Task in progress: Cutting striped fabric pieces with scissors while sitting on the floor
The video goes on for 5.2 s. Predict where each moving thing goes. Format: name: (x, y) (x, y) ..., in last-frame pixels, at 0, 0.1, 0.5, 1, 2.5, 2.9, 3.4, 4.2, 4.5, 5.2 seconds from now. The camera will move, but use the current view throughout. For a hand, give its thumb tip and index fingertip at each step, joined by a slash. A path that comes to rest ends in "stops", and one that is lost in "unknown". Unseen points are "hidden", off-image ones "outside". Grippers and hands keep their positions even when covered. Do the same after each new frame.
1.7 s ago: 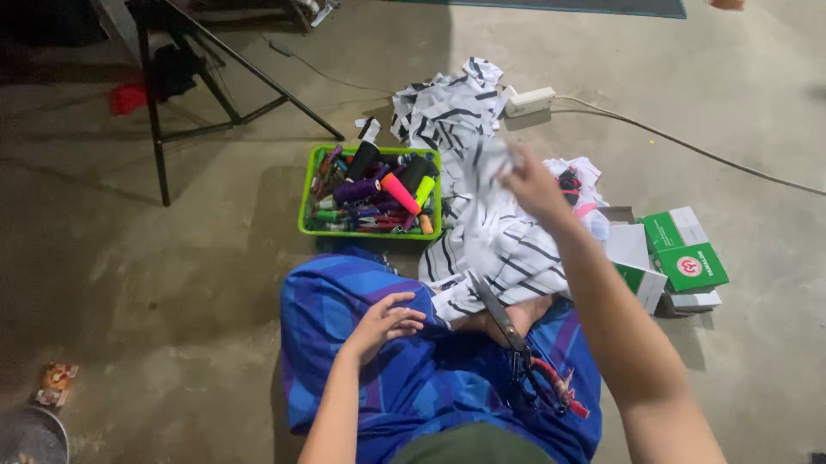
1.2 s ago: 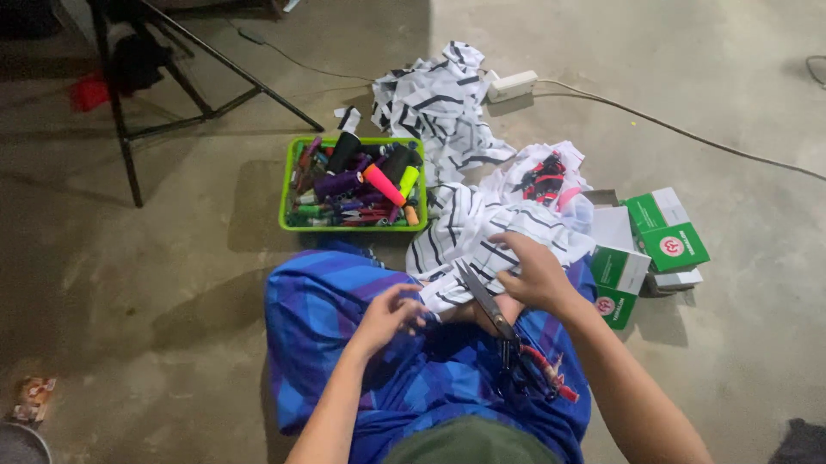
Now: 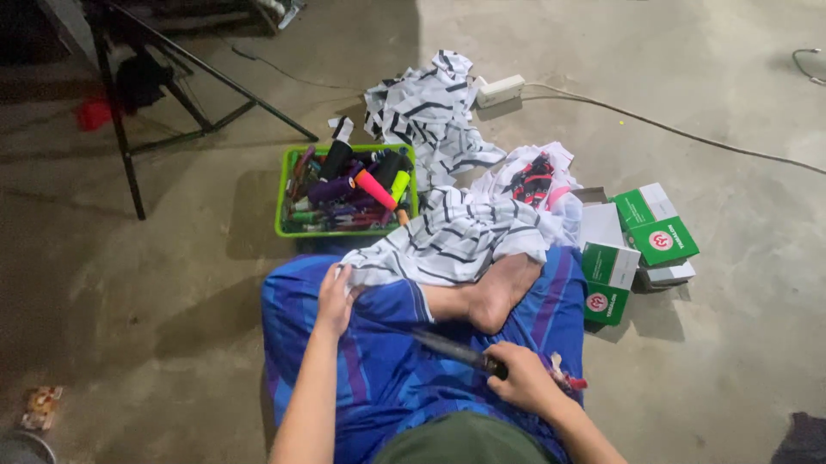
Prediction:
large white striped fabric panel: (452, 242) (449, 245) (449, 243) (449, 243) (446, 306) (449, 294) (454, 274) (445, 274) (456, 281) (500, 235)
black tailor scissors: (490, 365) (489, 362) (565, 318) (507, 361) hidden (506, 379) stops
left hand: (350, 266)/(350, 264) (352, 272)/(345, 262) (366, 283)/(366, 258) (362, 281)/(352, 252) (366, 259)/(372, 235) (423, 290)/(430, 237) (397, 248)/(397, 239) (375, 226)/(372, 198) (413, 246)/(397, 215) (360, 235)/(367, 223)
right hand: (493, 380)/(483, 361) (496, 377)/(475, 353) (549, 327)/(556, 295) (517, 375)/(497, 355) (484, 404)/(461, 379) (459, 330)/(459, 316) (521, 261)/(521, 247) (530, 304)/(519, 292) (489, 304)/(493, 321) (598, 239)/(597, 215)

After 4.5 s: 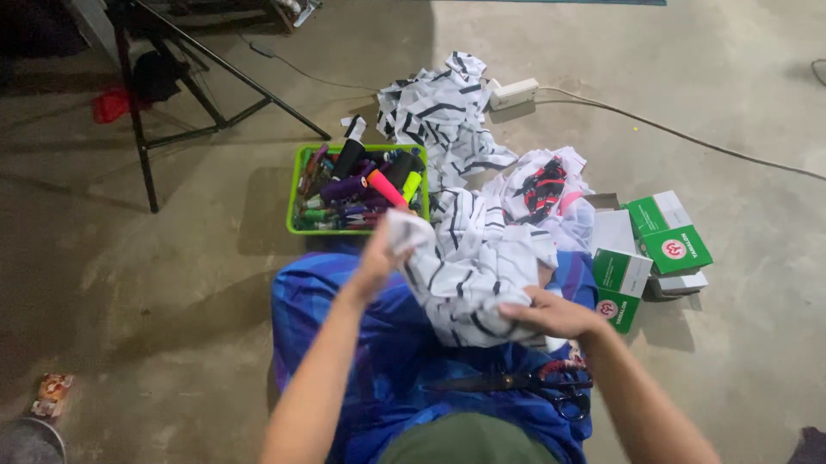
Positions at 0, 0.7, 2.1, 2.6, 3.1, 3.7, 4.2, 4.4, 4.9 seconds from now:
large white striped fabric panel: (471, 284) (518, 239) (533, 354) (499, 344) (484, 345) (479, 343) (484, 355) (483, 334) (483, 322)
second white striped fabric piece: (458, 209) (458, 209) (458, 209) (458, 209) (458, 209) (450, 204) (481, 154) (484, 196) (463, 218)
left hand: (428, 246)/(412, 215) (376, 234)/(384, 223) (406, 366)/(401, 379) (422, 327)/(427, 321) (427, 333)/(433, 334) (436, 328)/(433, 332) (422, 337)/(426, 338) (430, 331)/(439, 331) (473, 321)/(483, 319)
right hand: (502, 308)/(505, 325) (616, 247)/(615, 222) (691, 334)/(679, 312) (574, 283)/(566, 251) (486, 239)/(502, 212) (475, 235)/(482, 223) (534, 210)/(541, 205) (530, 219)/(547, 215) (525, 231)/(545, 222)

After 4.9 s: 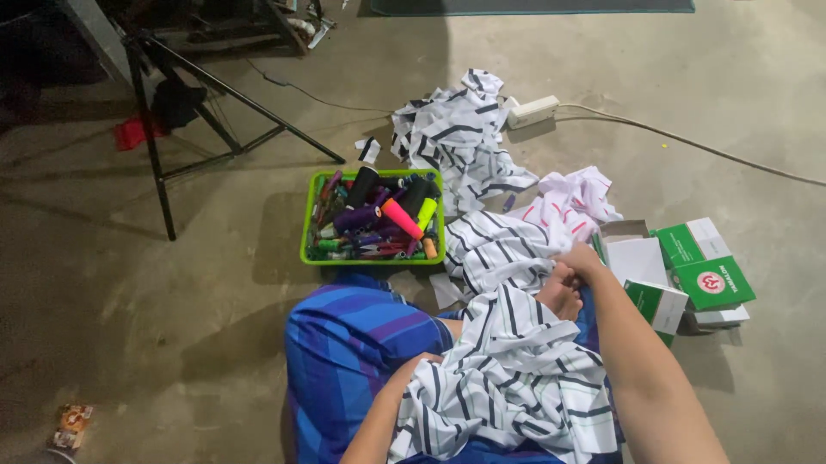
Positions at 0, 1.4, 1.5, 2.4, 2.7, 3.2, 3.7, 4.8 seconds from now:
large white striped fabric panel: (503, 380) (494, 399) (490, 402) (504, 297) (515, 297) (495, 315) (510, 312) (520, 329)
white fabric with pink and black print: (561, 210) (585, 213) stops
left hand: (492, 380)/(503, 376) (446, 400)/(458, 388) (420, 416)/(415, 422) (456, 358)/(453, 340) (476, 356)/(484, 328) (401, 360)/(395, 330) (398, 429)/(397, 414) (415, 416)/(400, 400)
right hand: (546, 262)/(567, 250) (574, 389)/(577, 382) (582, 393)/(566, 382) (510, 382)/(520, 361) (479, 405)/(494, 377) (622, 360)/(616, 367) (623, 412)/(607, 414) (693, 425)/(664, 364)

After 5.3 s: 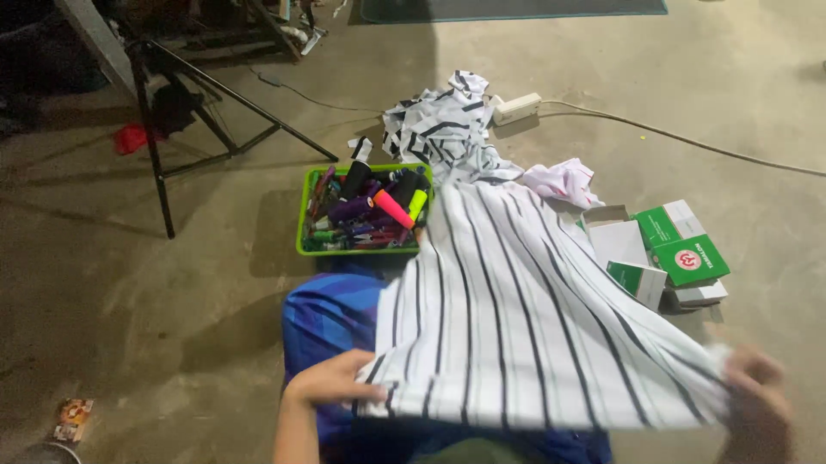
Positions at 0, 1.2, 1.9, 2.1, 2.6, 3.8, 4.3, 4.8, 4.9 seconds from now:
large white striped fabric panel: (516, 316) (512, 116) (511, 168) (502, 189) (517, 240) (518, 233) (518, 230) (511, 224) (519, 228)
black tailor scissors: (525, 402) (525, 402) (525, 402) (525, 402) (525, 402) (525, 402) (589, 415) (594, 356) (585, 356)
left hand: (384, 393)/(386, 384) (307, 88)/(310, 71) (377, 183)/(385, 181) (410, 258)/(413, 247) (442, 351)/(448, 342) (446, 330)/(450, 321) (438, 308)/(437, 304) stops
right hand: (718, 385)/(720, 365) (755, 183)/(758, 153) (697, 171)/(690, 147) (717, 196)/(711, 178) (578, 336)/(576, 306) (590, 419)/(554, 377) (628, 431)/(604, 420) (612, 402)/(584, 360) (571, 378)/(569, 352)

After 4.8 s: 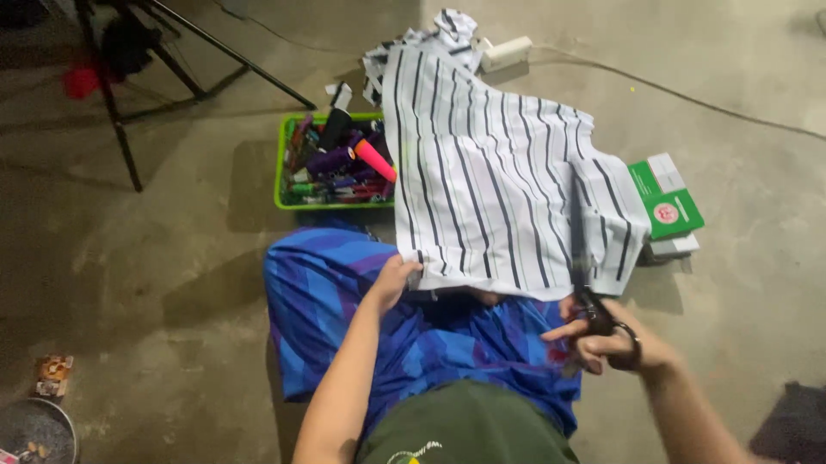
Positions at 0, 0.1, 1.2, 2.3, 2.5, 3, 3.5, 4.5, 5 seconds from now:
large white striped fabric panel: (497, 180) (504, 185) (504, 191) (501, 188) (497, 195) (506, 168) (493, 155) (498, 170) (493, 169)
black tailor scissors: (585, 294) (567, 296) (566, 257) (616, 279) (608, 265) (722, 188) (629, 198) (609, 248) (486, 306)
left hand: (423, 269)/(426, 262) (424, 270)/(426, 265) (434, 267)/(434, 260) (409, 281)/(411, 274) (413, 272)/(410, 265) (401, 235)/(405, 220) (399, 195)/(403, 181) (443, 205)/(441, 198) (429, 232)/(404, 193)
right hand: (586, 350)/(562, 312) (548, 329)/(548, 305) (556, 285)/(581, 264) (600, 294)/(609, 290) (596, 287)/(605, 279) (667, 221)/(695, 215) (610, 219)/(634, 221) (582, 266)/(592, 266) (505, 334)/(486, 315)

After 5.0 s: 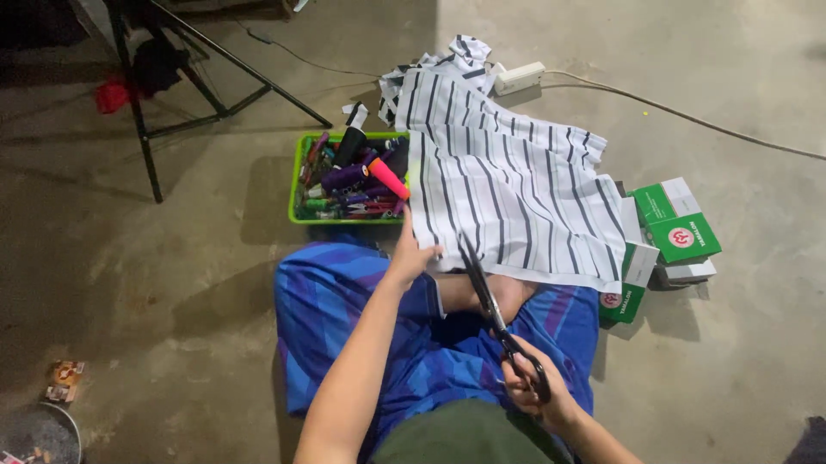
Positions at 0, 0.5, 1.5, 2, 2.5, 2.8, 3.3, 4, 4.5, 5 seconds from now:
black tailor scissors: (498, 325) (482, 327) (476, 316) stops
left hand: (440, 247)/(417, 208) (446, 219)/(449, 189) (460, 247)/(456, 201) (462, 251)/(455, 202) (454, 237)/(457, 206) (455, 243)/(457, 207) (455, 235)/(452, 196) (461, 251)/(456, 203) (461, 254)/(453, 203) (461, 258)/(451, 205)
right hand: (517, 354)/(497, 334) (504, 373)/(481, 345) (486, 370)/(475, 332) (477, 371)/(477, 337) (477, 371)/(478, 336) (481, 369)/(480, 337) (484, 365)/(478, 333) (491, 368)/(477, 330) stops

